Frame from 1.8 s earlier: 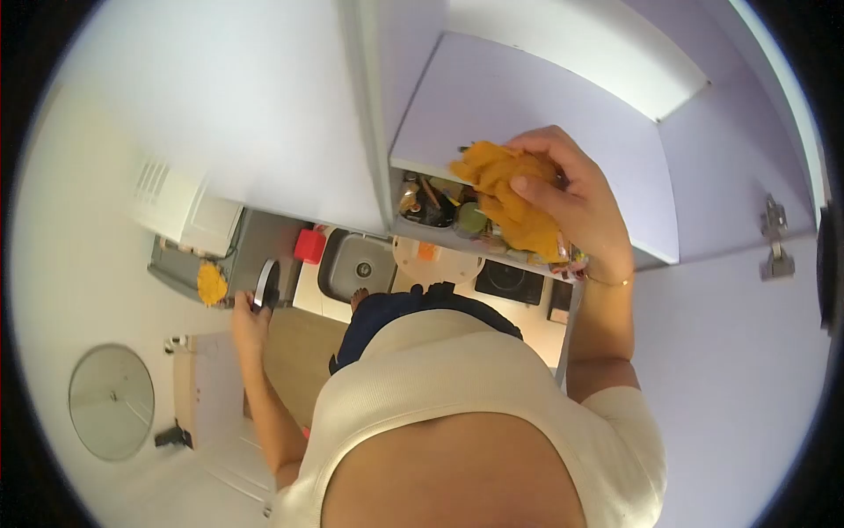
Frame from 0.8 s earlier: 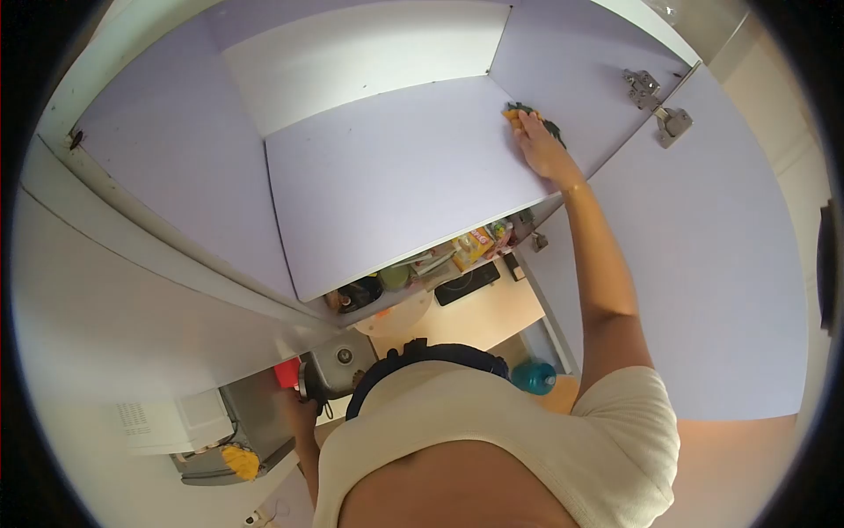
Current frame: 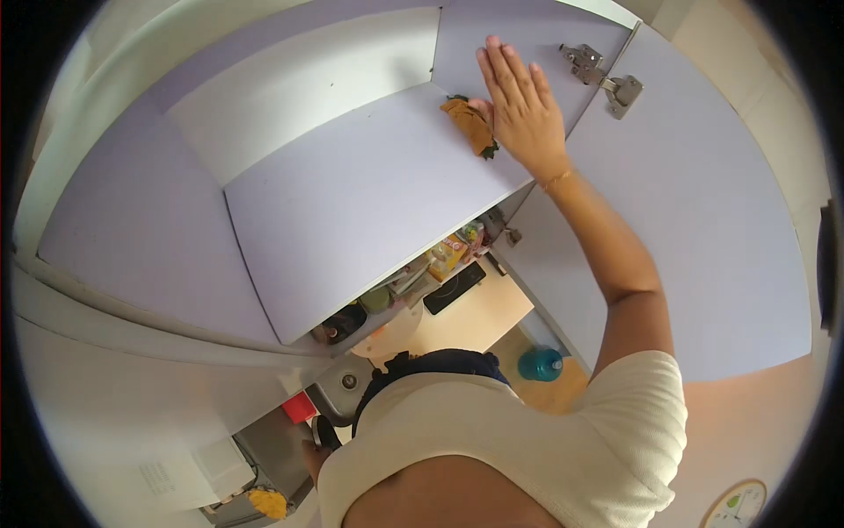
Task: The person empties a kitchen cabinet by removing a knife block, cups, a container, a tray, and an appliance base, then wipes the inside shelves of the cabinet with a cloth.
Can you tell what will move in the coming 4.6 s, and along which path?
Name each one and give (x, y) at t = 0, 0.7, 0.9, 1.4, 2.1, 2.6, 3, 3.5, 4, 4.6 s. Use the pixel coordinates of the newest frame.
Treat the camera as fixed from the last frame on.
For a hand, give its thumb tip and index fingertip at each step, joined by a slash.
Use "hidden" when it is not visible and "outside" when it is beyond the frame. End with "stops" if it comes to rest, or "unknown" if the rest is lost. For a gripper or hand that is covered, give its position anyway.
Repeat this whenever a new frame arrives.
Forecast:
round black and silver kettle base: (324, 433) (322, 424) (326, 431) (327, 392) (359, 334) (370, 326) (366, 325) (371, 337) (376, 348) (376, 344)
left hand: (324, 449)/(313, 445) (323, 440)/(313, 435) (331, 448)/(321, 444) (327, 414)/(326, 402) (328, 336)/(340, 333) (307, 307)/(334, 310) (306, 307)/(335, 312) (312, 307)/(329, 303) (304, 312)/(336, 315) (310, 304)/(342, 314)
right hand: (481, 96)/(494, 52) (361, 145)/(364, 110) (357, 100)/(359, 76) (366, 107)/(367, 71) (328, 125)/(319, 95) (260, 155)/(234, 115) (127, 192)/(105, 153) unknown

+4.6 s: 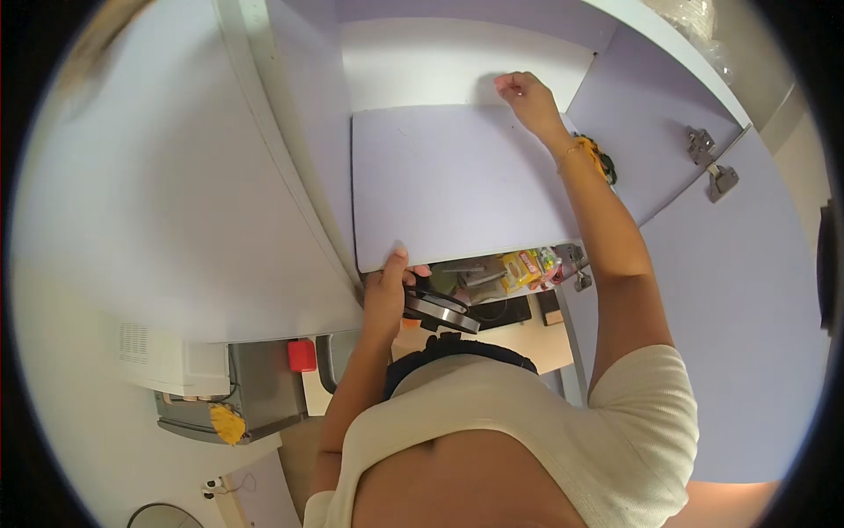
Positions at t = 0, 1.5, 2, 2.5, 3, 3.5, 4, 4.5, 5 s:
right hand: (502, 87)/(498, 86) (549, 173)/(565, 140) (601, 104)/(584, 94) (621, 89)/(593, 82) (542, 70)/(557, 50) (547, 63)/(573, 49) (560, 64)/(575, 53) (569, 78)/(584, 66) (576, 122)/(576, 96)

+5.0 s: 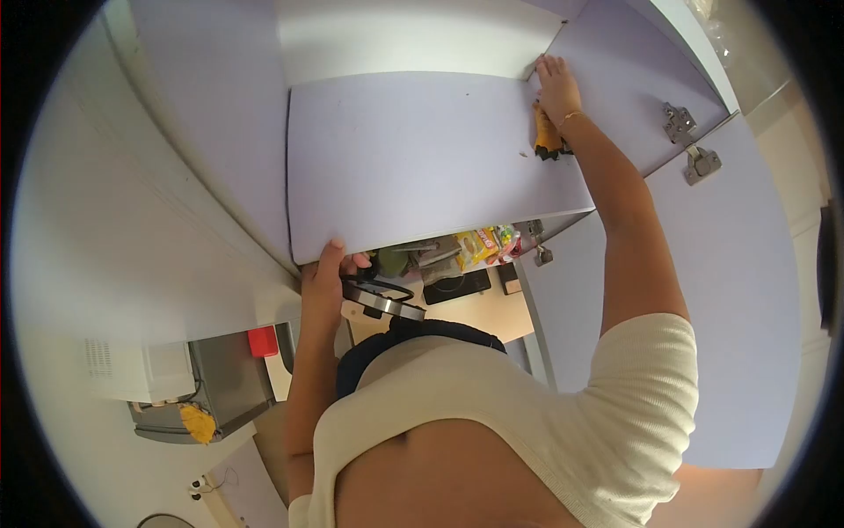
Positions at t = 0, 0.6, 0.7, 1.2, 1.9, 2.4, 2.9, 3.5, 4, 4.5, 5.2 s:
yellow cloth with dark green trim: (547, 133) (547, 133) (547, 133) (547, 133) (547, 133) (547, 133) (561, 63) (540, 43) (401, 116) hidden hidden
right hand: (537, 91)/(540, 63) (533, 90)/(527, 77) (533, 86)/(527, 77) (552, 65)/(549, 67) (530, 94)/(518, 86) (545, 88)/(545, 79) (562, 54)/(563, 53) (567, 36)/(565, 30) (390, 21)/(397, 8) outside outside

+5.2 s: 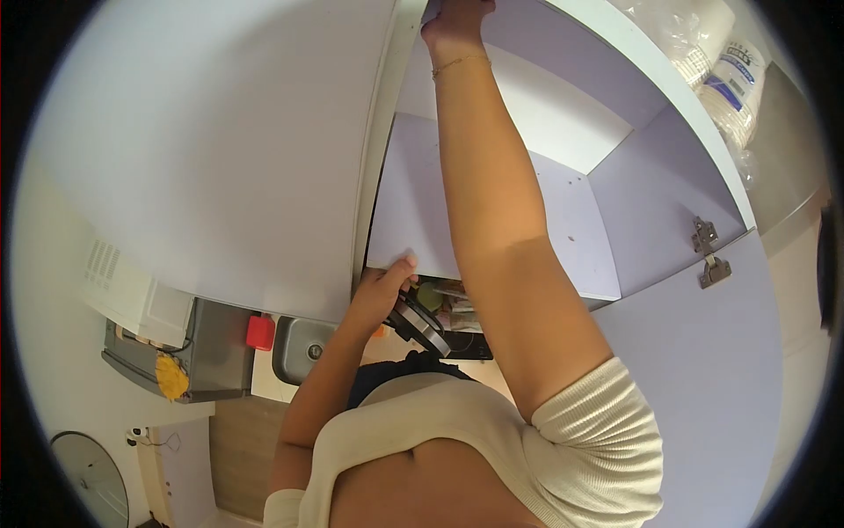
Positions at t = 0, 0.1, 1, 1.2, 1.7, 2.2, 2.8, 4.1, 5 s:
yellow cloth with dark green trim: hidden hidden (485, 52) (440, 16) (573, 128) (591, 190) (576, 186) (454, 179) (448, 207)
right hand: outside outside (490, 39)/(491, 34) (446, 6)/(445, 19) (588, 109)/(574, 98) (602, 173)/(601, 167) (579, 173)/(577, 173) (453, 162)/(437, 156) (458, 197)/(438, 192)

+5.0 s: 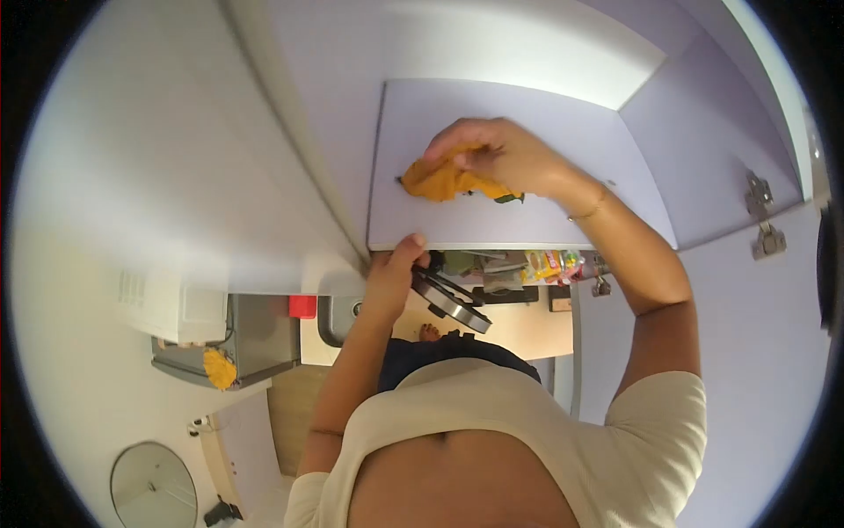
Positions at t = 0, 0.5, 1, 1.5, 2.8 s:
round black and silver kettle base: (451, 301) (453, 301) (450, 303) (447, 305) (327, 371)
yellow cloth with dark green trim: (451, 180) (629, 175) (600, 158) (466, 177) (369, 319)
left hand: (418, 238)/(423, 254) (409, 236)/(413, 244) (419, 238)/(423, 256) (425, 235)/(427, 258) (287, 348)/(295, 339)
right hand: (466, 159)/(441, 157) (640, 179)/(634, 162) (610, 153)/(602, 133) (492, 164)/(470, 150) (389, 315)/(364, 313)

